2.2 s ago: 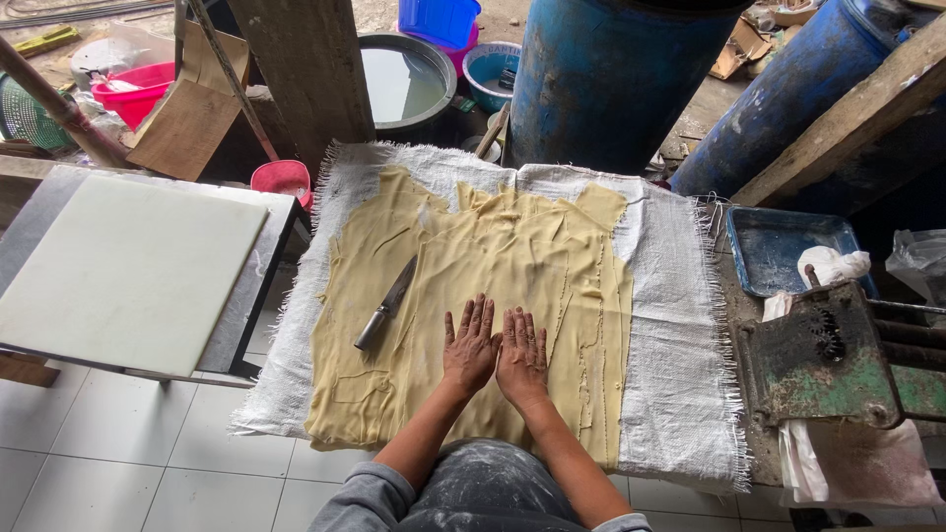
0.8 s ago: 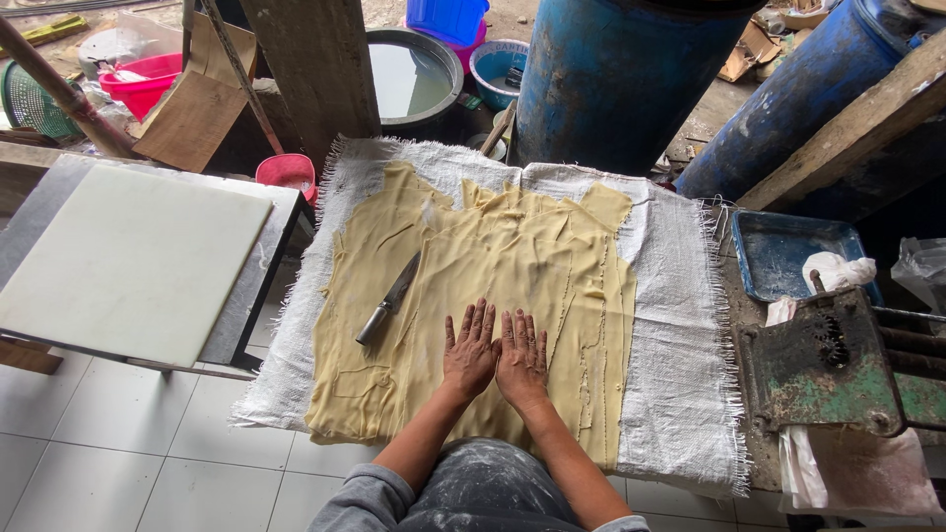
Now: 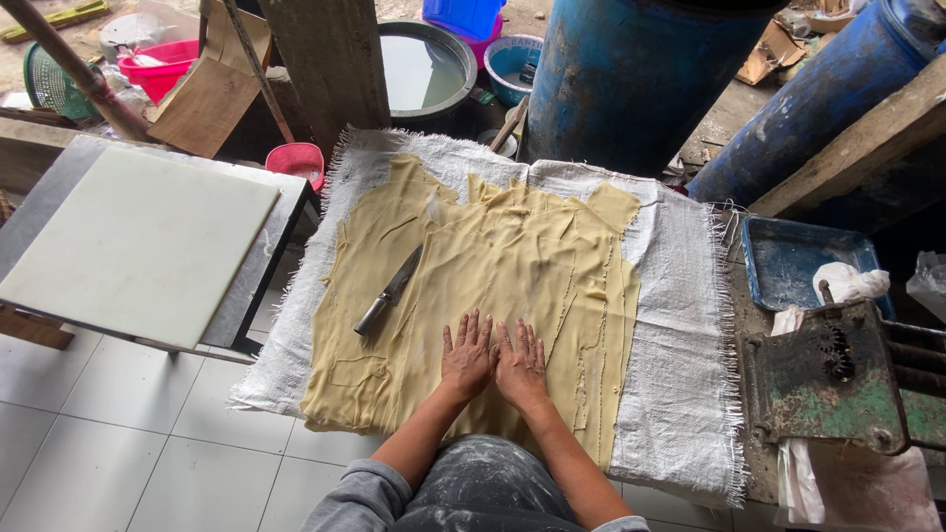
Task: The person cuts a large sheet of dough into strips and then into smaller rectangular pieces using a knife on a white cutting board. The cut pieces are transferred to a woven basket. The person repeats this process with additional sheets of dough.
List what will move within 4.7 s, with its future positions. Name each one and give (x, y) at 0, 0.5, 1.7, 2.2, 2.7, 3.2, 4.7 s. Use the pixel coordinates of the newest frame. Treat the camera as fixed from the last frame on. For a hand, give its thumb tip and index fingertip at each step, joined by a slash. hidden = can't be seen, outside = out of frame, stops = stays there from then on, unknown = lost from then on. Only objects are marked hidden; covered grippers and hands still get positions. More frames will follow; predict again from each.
long dough sheet: (538, 313) (538, 313) (538, 313) (524, 333) (528, 368) (557, 392) (199, 255)
left hand: (497, 346)/(487, 316) (492, 369)/(481, 338) (330, 419)/(341, 408) (430, 415)/(429, 413) (454, 378)/(475, 419) (455, 302)/(527, 324) outside/(29, 171)
right hand: (501, 356)/(502, 322) (503, 374)/(505, 342) (507, 438)/(516, 439) (475, 457)/(481, 449) (523, 420)/(521, 417) (548, 449)/(552, 421) (230, 249)/(248, 242)

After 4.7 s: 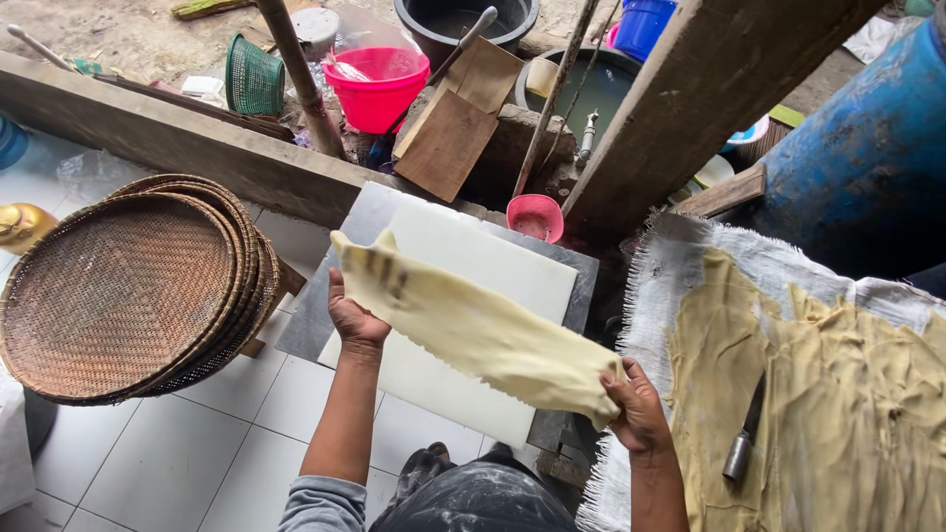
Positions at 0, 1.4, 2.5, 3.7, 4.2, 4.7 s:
kitchen knife with metal handle: (746, 429) (746, 429) (534, 349) (449, 352) (499, 389) (781, 466)
long dough sheet: (476, 331) (466, 302) (468, 305) (478, 303) (529, 325) (529, 325)
rectangular dough piece: hidden hidden hidden hidden (398, 272) (462, 242)
left hand: (331, 272)/(360, 252) (350, 270)/(349, 272) (351, 265)/(347, 272) (364, 262)/(365, 267) (357, 243)/(360, 248) (487, 196)/(487, 201)
right hand: (607, 379)/(611, 364) (677, 360)/(709, 356) (521, 366)/(532, 366) (423, 385)/(451, 364) (481, 416)/(510, 396) (758, 465)/(797, 468)

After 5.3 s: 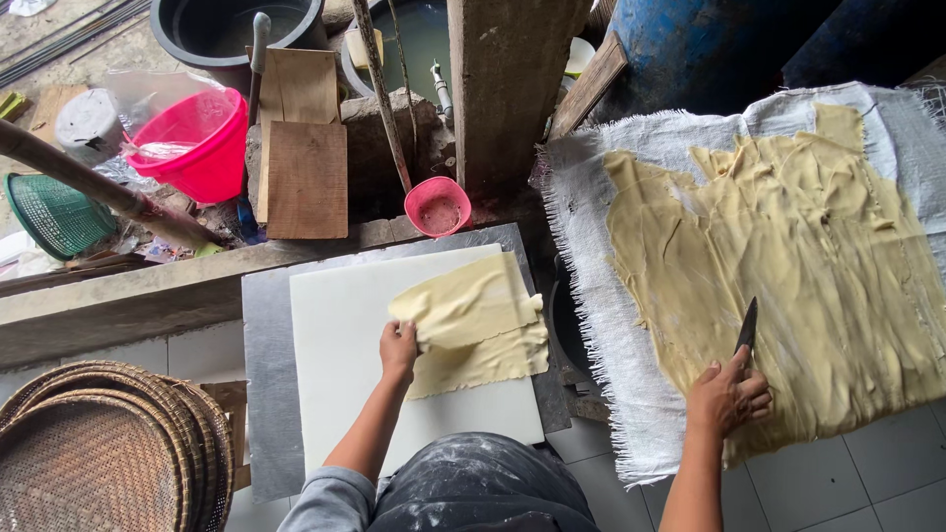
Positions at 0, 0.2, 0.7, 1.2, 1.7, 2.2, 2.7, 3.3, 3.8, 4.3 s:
long dough sheet: (485, 359) (485, 359) (490, 356) (452, 368) (422, 383) (422, 383) (422, 383) (421, 374) (426, 379) (421, 374)
rectangular dough piece: (458, 301) (453, 305) (461, 307) (424, 318) (396, 338) (395, 305) (410, 285) stops
left hand: (412, 320)/(410, 323) (407, 341)/(404, 344) (432, 346)/(408, 344) (376, 348)/(363, 348) (346, 363)/(338, 367) (335, 305)/(330, 308) (329, 331)/(316, 331) (353, 391)/(342, 387) (365, 397)/(345, 384) (471, 350)/(481, 312)
right hand: (715, 363)/(742, 347) (608, 344)/(616, 330) (537, 309)/(547, 301) (505, 316)/(509, 301) (455, 320)/(468, 310) (455, 279)/(461, 275) (490, 303)/(499, 301) (483, 363)/(495, 355) (480, 345)/(492, 325) (485, 340)/(476, 335)

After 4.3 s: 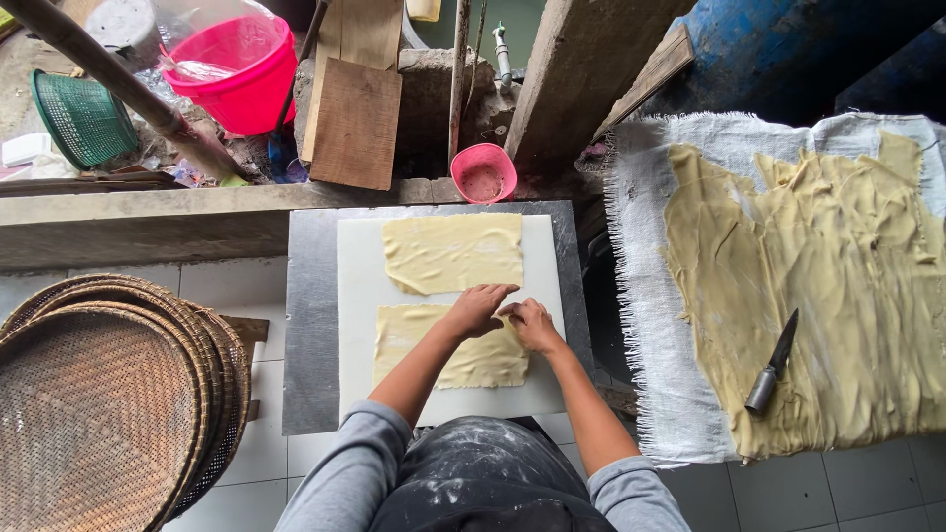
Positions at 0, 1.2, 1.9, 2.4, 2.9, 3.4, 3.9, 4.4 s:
kitchen knife with metal handle: (773, 364) (779, 351) (427, 353) (399, 348) (396, 346) (470, 343) (564, 352) (507, 370)
left hand: (498, 324)/(514, 289) (376, 350)/(365, 351) (378, 360)/(363, 358) (380, 357)/(362, 357) (380, 358)/(361, 358) (378, 359)/(359, 359) (379, 357)/(362, 357) (402, 382)/(385, 333)
right hand: (510, 317)/(502, 312) (759, 348)/(778, 352) (439, 374)/(440, 360) (435, 357)/(402, 347) (437, 350)/(400, 348) (515, 351)/(474, 342) (611, 371)/(571, 353) (513, 410)/(519, 374)

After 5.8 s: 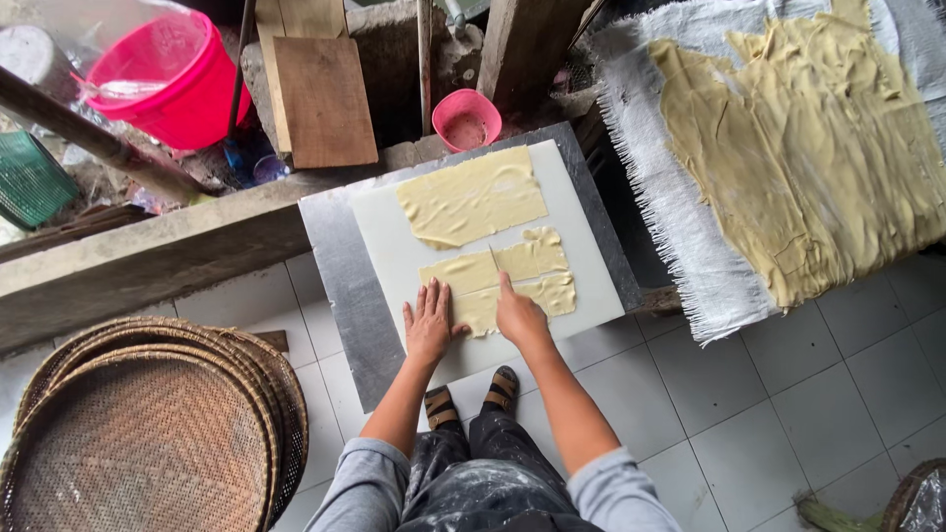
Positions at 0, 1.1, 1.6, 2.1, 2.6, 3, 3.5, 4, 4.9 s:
kitchen knife with metal handle: (498, 267) (483, 297) (493, 367) (543, 356) (554, 345) (540, 342) (538, 342) (552, 372) (554, 316)
left hand: (471, 331)/(444, 285) (459, 328)/(446, 292) (460, 331)/(447, 293) (460, 332)/(449, 303) (503, 350)/(509, 319) (503, 350)/(510, 319) (502, 351)/(511, 320) (506, 351)/(512, 322) (519, 348)/(521, 317)
right hand: (503, 301)/(508, 273) (487, 333)/(492, 300) (503, 412)/(507, 375) (551, 396)/(557, 359) (565, 378)/(568, 345) (551, 374)/(551, 342) (546, 377)/(549, 343) (561, 404)/(563, 370) (560, 357)/(564, 323)

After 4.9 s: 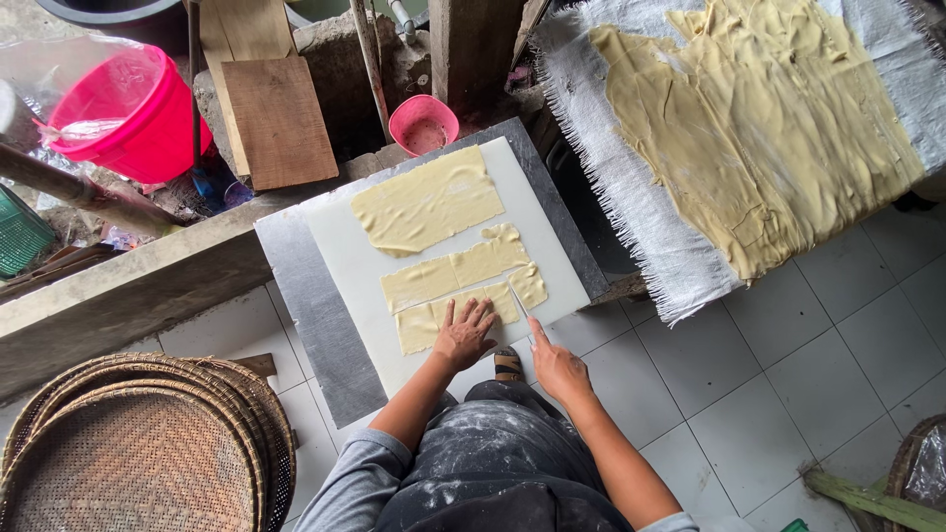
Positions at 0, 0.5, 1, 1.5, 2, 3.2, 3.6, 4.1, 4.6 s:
kitchen knife with metal handle: (523, 309) (512, 276) (671, 242) (526, 212) (500, 225) (378, 220) (372, 225) (430, 202) (510, 180)
left hand: (495, 344)/(494, 313) (491, 335)/(488, 305) (407, 325)/(381, 312) (399, 289)/(382, 287) (407, 250)/(397, 258) (386, 268)/(347, 229) stops
right hand: (532, 348)/(534, 315) (526, 315)/(526, 284) (658, 256)/(677, 229) (543, 238)/(541, 215) (514, 250)/(514, 229) (417, 210)/(383, 214) (411, 215)/(377, 221) (472, 193)/(435, 198) (556, 175)/(517, 173)

